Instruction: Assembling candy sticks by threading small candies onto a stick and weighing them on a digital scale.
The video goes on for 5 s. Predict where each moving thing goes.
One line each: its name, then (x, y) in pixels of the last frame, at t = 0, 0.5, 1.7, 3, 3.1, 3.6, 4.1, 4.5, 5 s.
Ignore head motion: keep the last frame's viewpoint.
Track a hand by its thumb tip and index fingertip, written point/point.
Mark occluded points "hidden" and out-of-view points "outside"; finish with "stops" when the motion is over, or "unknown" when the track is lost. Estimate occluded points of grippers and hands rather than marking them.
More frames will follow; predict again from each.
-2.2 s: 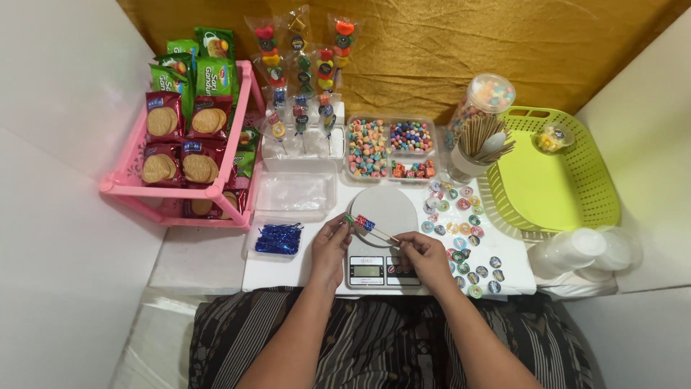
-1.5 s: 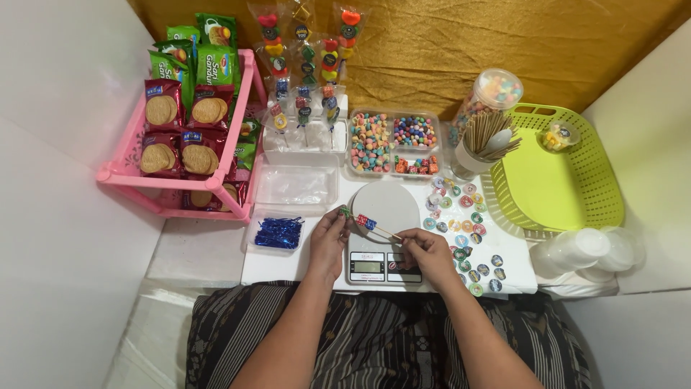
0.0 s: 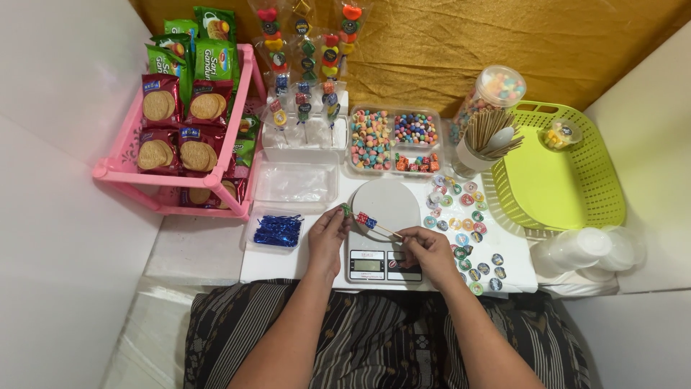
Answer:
left hand: (341, 212)/(343, 207) (343, 212)/(344, 206) (353, 216)/(352, 211) (358, 217)/(359, 216) (357, 216)/(359, 215) (355, 215)/(358, 214) (367, 226)/(359, 211) stops

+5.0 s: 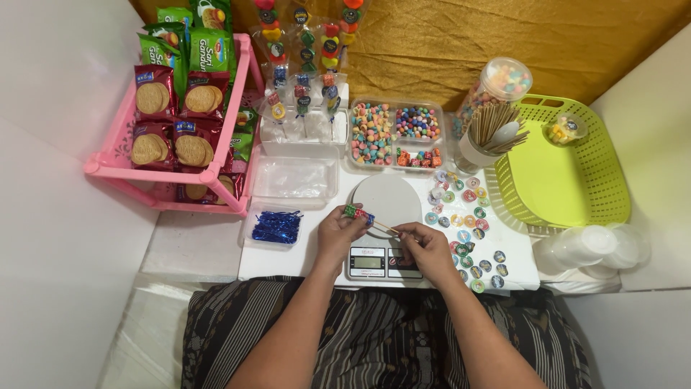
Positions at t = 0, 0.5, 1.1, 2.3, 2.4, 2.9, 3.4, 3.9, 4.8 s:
wooden skewer with green, red and blue candies: (369, 217) (367, 221) (367, 220) (386, 207) stops
small clear plastic bag: hidden hidden hidden hidden hidden hidden hidden (306, 185) (384, 236)
left hand: (365, 219)/(360, 207) (349, 208)/(359, 212) (358, 210)/(361, 210) (348, 209)/(350, 204) (350, 212)/(349, 204) (357, 221)/(353, 205) (334, 190)/(315, 180) (328, 194)/(323, 176) (374, 239)/(381, 248)
right hand: (400, 236)/(394, 230) (399, 237)/(393, 231) (400, 237)/(393, 230) (417, 229)/(411, 222) (419, 230)/(412, 224) (420, 230)/(417, 224) (421, 227)/(415, 221) (421, 228)/(414, 223) (398, 239)/(402, 212)

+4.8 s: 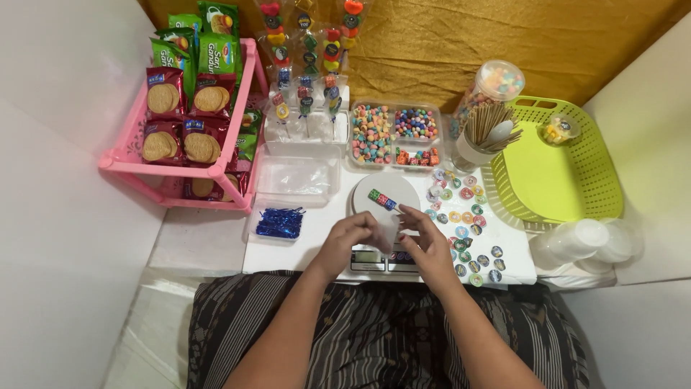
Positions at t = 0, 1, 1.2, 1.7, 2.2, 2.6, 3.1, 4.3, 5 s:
wooden skewer with green, red and blue candies: (390, 204) (390, 204) (390, 204) (390, 204) (392, 204) (390, 204) (394, 205) (381, 216) (374, 220)
small clear plastic bag: (383, 230) (390, 240) (392, 247) (391, 220) (376, 218) (351, 208) (347, 205) (379, 220) (378, 226)
left hand: (373, 232)/(380, 241) (380, 252)/(383, 239) (386, 262)/(387, 252) (368, 226)/(367, 200) (362, 215)/(357, 211) (349, 208)/(343, 201) (345, 205)/(337, 198) (368, 223)/(363, 210) (378, 227)/(378, 208)
right hand: (397, 233)/(400, 207) (398, 241)/(406, 211) (400, 248)/(398, 237) (430, 220)/(425, 222) (422, 217)/(415, 225) (422, 229)/(419, 222) (428, 227)/(425, 221) (419, 230)/(418, 220) (414, 233)/(412, 226)

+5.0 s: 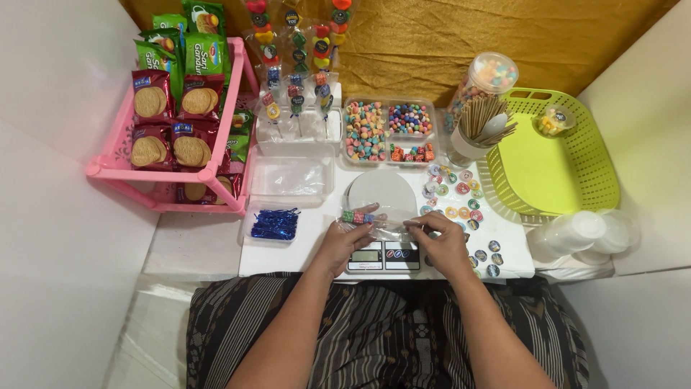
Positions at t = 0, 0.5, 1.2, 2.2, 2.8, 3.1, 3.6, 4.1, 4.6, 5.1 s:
wooden skewer with green, red and blue candies: (369, 218) (368, 219) (367, 214) (367, 218) (377, 225) (375, 225) (377, 226) (390, 214) (384, 216) (381, 222)
small clear plastic bag: (374, 225) (375, 223) (373, 217) (375, 220) (377, 223) (373, 221) (373, 220) (386, 207) (382, 209) (378, 213)
left hand: (373, 226)/(373, 206) (375, 224)/(375, 210) (374, 223)/(372, 229) (374, 224)/(368, 221) (384, 233)/(378, 231) stops
right hand: (410, 231)/(407, 223) (409, 230)/(406, 222) (405, 228)/(403, 220) (417, 220)/(414, 210) (400, 229)/(396, 223) (394, 233)/(391, 229) (389, 240)/(388, 237) (399, 233)/(396, 230) (391, 236)/(389, 230) (391, 240)/(387, 234)

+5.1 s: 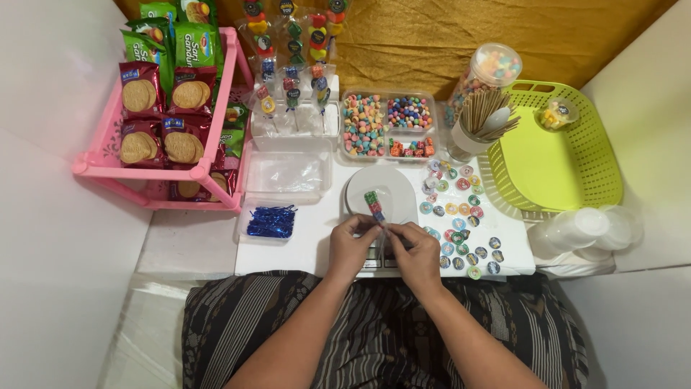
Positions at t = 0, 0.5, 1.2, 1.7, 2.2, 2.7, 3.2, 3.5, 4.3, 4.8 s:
wooden skewer with green, red and blue candies: (379, 216) (382, 216) (387, 220) (385, 218) (389, 218) (397, 215) (400, 213) (391, 215) (373, 232) (379, 222)
small clear plastic bag: (376, 207) (381, 207) (385, 210) (384, 209) (388, 208) (397, 205) (399, 203) (386, 206) (364, 225) (371, 213)
blue metallic twist tie: hidden hidden hidden hidden hidden hidden hidden (288, 209) (377, 236) (384, 228)
left hand: (380, 231)/(377, 225) (380, 232)/(379, 226) (380, 233)/(374, 225) (387, 234)/(384, 228) (387, 235)/(387, 230) (387, 233)/(392, 229) (283, 217)/(288, 208) (285, 217)/(288, 213) (370, 231)/(369, 197) (380, 239)/(374, 230)

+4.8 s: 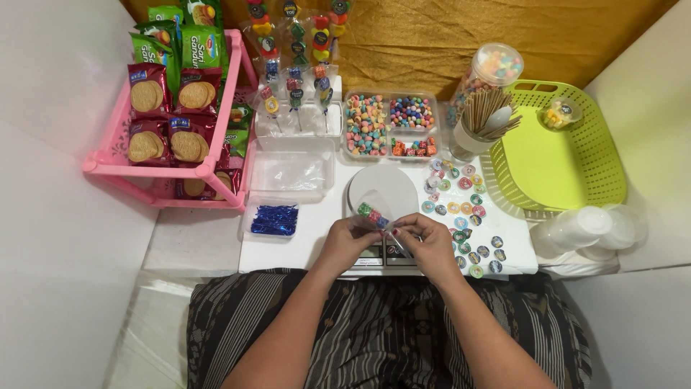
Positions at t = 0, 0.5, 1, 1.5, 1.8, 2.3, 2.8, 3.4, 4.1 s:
left hand: (382, 240)/(377, 231) (381, 242)/(379, 232) (382, 238)/(381, 231) (391, 230)/(383, 231) (384, 228)/(380, 228) (386, 237)/(392, 218) (389, 233)/(390, 224) (385, 231)/(384, 223) (383, 236)/(378, 229)

